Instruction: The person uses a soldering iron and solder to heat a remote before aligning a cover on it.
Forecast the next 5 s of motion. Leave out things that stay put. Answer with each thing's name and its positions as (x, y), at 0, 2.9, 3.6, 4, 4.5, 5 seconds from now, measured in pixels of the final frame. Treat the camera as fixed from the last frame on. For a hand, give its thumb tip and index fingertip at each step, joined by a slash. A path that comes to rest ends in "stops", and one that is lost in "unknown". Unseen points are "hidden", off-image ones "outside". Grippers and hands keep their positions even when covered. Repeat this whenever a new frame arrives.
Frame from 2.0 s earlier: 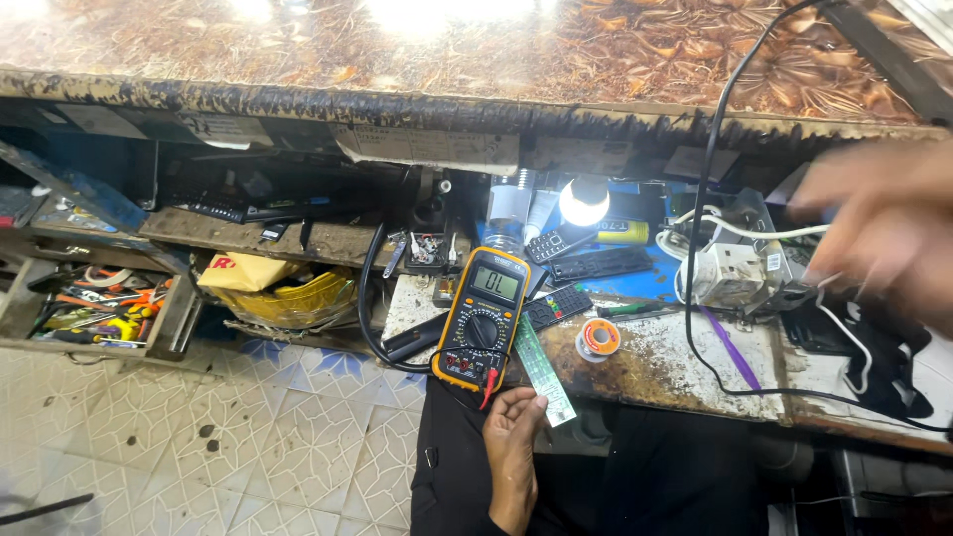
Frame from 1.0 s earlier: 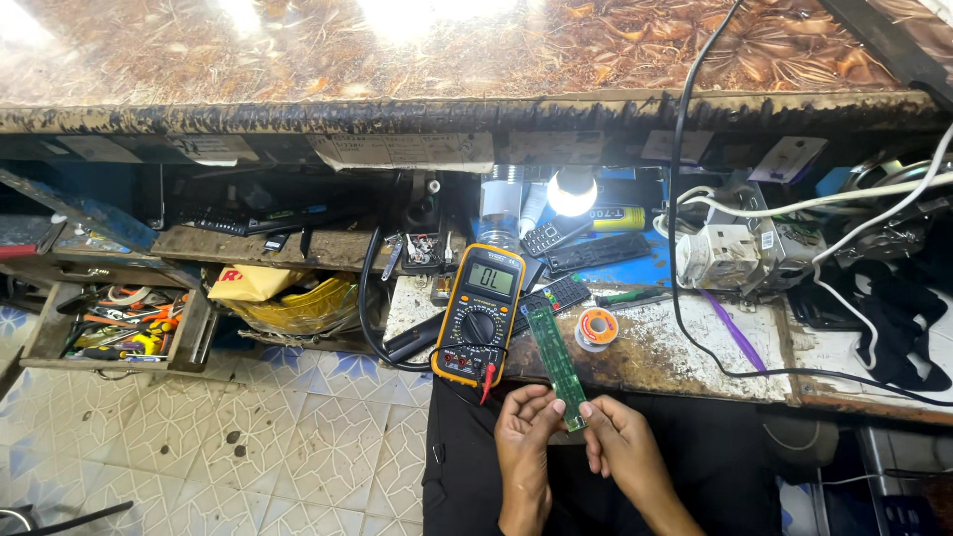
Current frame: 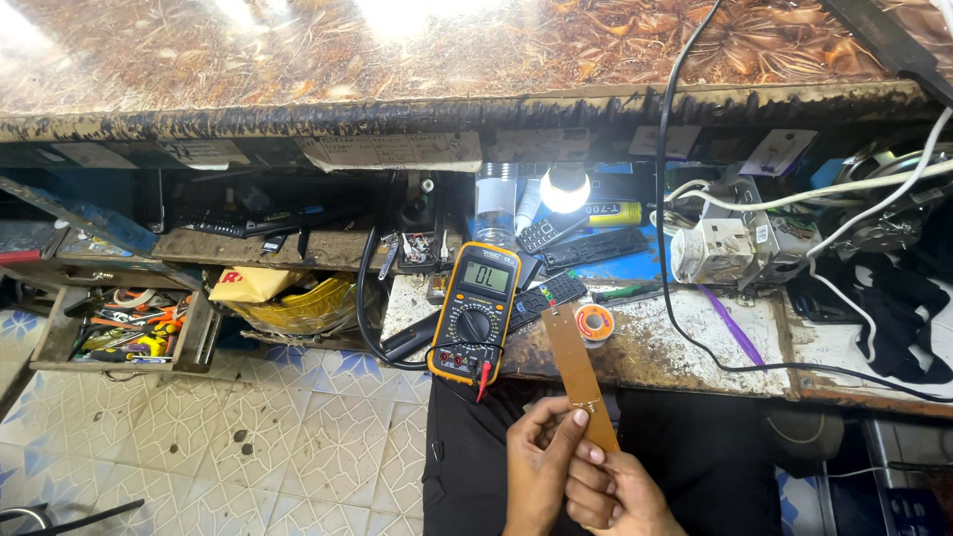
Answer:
green and brown circuit board: (579, 381) hidden (729, 453) (622, 420) stops
black remote back casing: (594, 247) (559, 279) (590, 411) (600, 417) (609, 430) (608, 429)
left hand: (584, 414)/(586, 411) (571, 293)/(543, 273) (561, 378)/(632, 407) (578, 408)/(606, 359) (594, 425)/(627, 379) (593, 424)/(627, 384)

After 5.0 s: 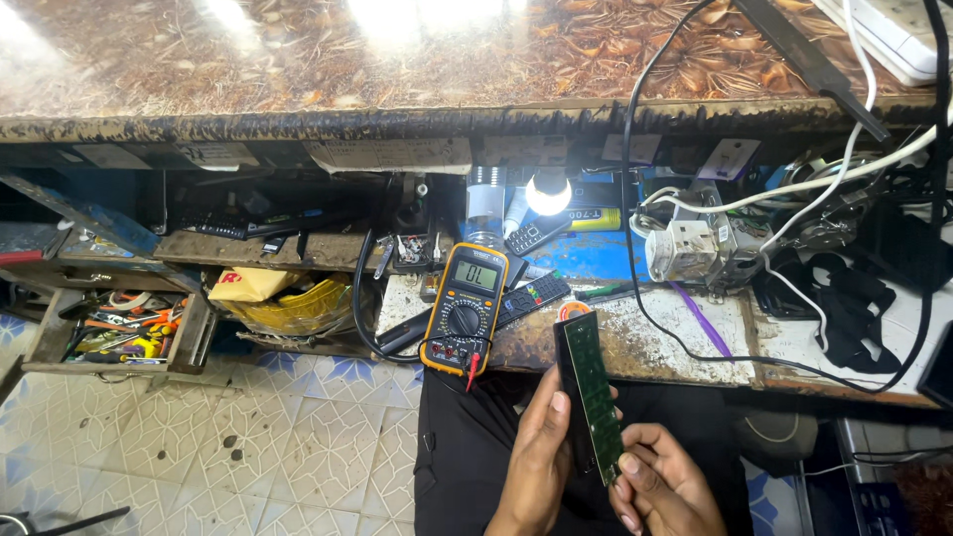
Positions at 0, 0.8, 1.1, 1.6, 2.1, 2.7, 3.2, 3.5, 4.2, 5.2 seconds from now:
black remote back casing: (573, 396) (585, 395) (580, 396) (581, 398) (578, 398) (581, 400) (578, 403) (577, 404) (580, 412) (591, 415)
left hand: (562, 394)/(595, 364) (592, 413)/(591, 365) (589, 416)/(588, 368) (585, 419)/(586, 370) (585, 420)/(584, 373) (588, 425)/(580, 376) (595, 429)/(580, 382) (593, 430)/(578, 382) (600, 440)/(578, 384) (602, 450)/(599, 385)
right hand: (625, 463)/(617, 449) (631, 451)/(628, 447) (628, 450)/(625, 446) (638, 448)/(633, 443) (636, 454)/(627, 436) (632, 468)/(622, 426) (637, 467)/(625, 427) (638, 466)/(624, 428) (624, 458)/(622, 428) (626, 454)/(625, 425)

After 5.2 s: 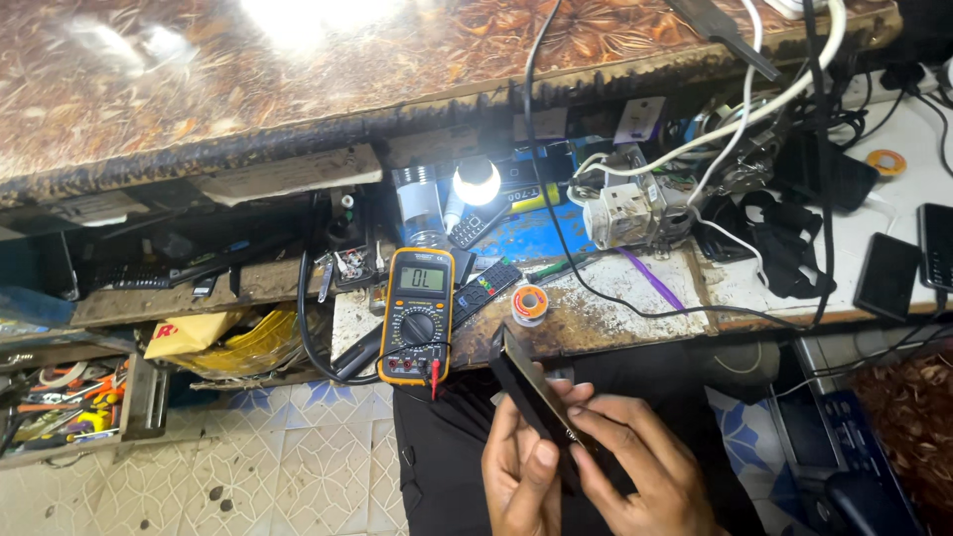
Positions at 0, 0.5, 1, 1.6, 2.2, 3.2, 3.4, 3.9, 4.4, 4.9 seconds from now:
green and brown circuit board: (549, 405) (547, 415) (535, 418) (532, 431) (530, 434) (520, 410) (525, 411) (548, 430) (550, 465) (522, 465)
black remote back casing: (538, 412) (536, 427) (525, 429) (524, 446) (523, 451) (511, 420) (517, 420) (542, 433) (547, 464) (518, 470)
left hand: (548, 451)/(542, 378) (547, 462)/(530, 380) (542, 459)/(517, 381) (546, 482)/(510, 395) (550, 484)/(510, 399) (510, 441)/(514, 379) (508, 438)/(524, 376) (564, 441)/(574, 389) (551, 468)/(563, 414) (483, 431)/(492, 385)
right hand: (580, 442)/(574, 414) (577, 449)/(580, 440) (575, 465)/(571, 439) (583, 478)/(572, 445) (581, 479)/(572, 446) (572, 494)/(555, 453) (571, 499)/(559, 459) (573, 475)/(575, 441) (567, 481)/(555, 442) (551, 508)/(530, 480)

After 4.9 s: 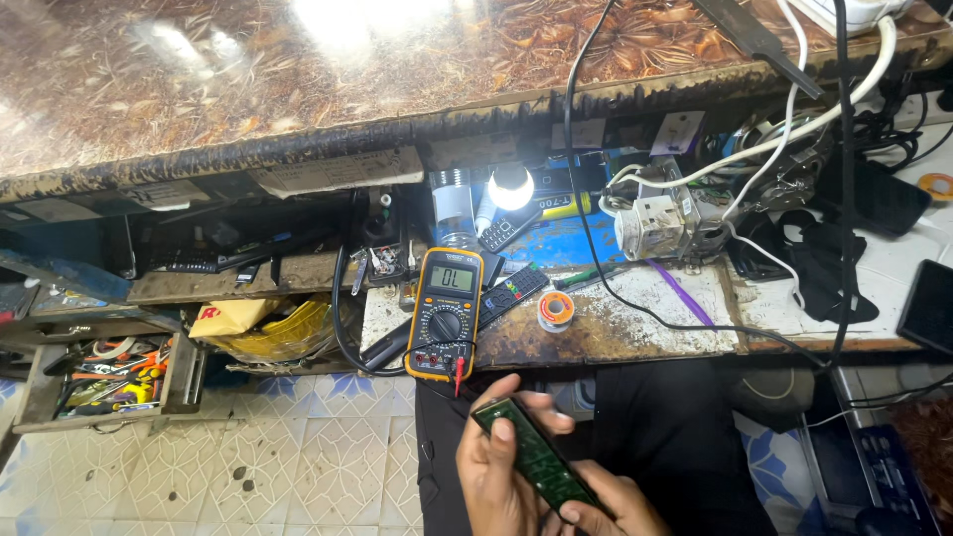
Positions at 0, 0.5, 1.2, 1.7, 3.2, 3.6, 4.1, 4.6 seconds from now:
green and brown circuit board: (539, 462) (452, 425) (443, 410) (457, 413) hidden hidden hidden hidden
black remote back casing: (535, 466) (449, 431) (440, 413) (454, 417) (510, 436) (492, 447) hidden hidden
black remote front cover with buttons: (512, 293) (512, 293) (506, 287) (540, 317) (513, 429) (496, 440) (508, 455) (535, 482)
left hand: (504, 424)/(514, 382) (443, 415)/(454, 385) (426, 396)/(443, 371) (427, 398)/(462, 367) (515, 412)/(529, 387) (486, 435)/(509, 398) (478, 434)/(505, 420) (479, 460)/(539, 427)
right hand: (565, 507)/(545, 479) (531, 386)/(531, 397) (540, 286)/(530, 266) (561, 336)/(563, 308) (545, 392)/(539, 358) (535, 478)/(535, 452) (531, 483)/(532, 445) (560, 476)/(541, 476)

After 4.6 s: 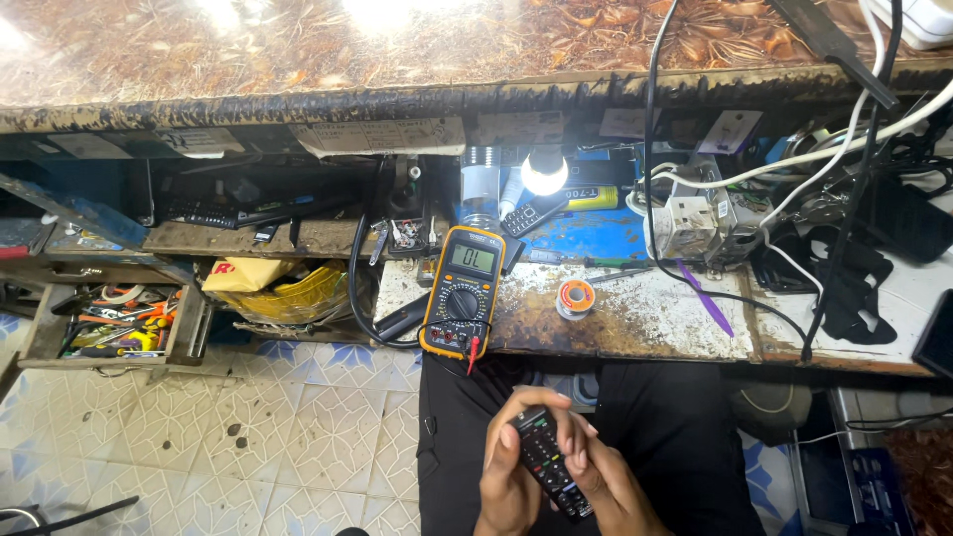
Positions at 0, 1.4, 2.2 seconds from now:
black remote front cover with buttons: (552, 462) (603, 441) (576, 447)
left hand: (508, 432)/(566, 407) (503, 438)/(523, 369) (533, 400)/(558, 374)
right hand: (573, 460)/(551, 458) (609, 487)/(601, 414) (576, 491)/(583, 426)

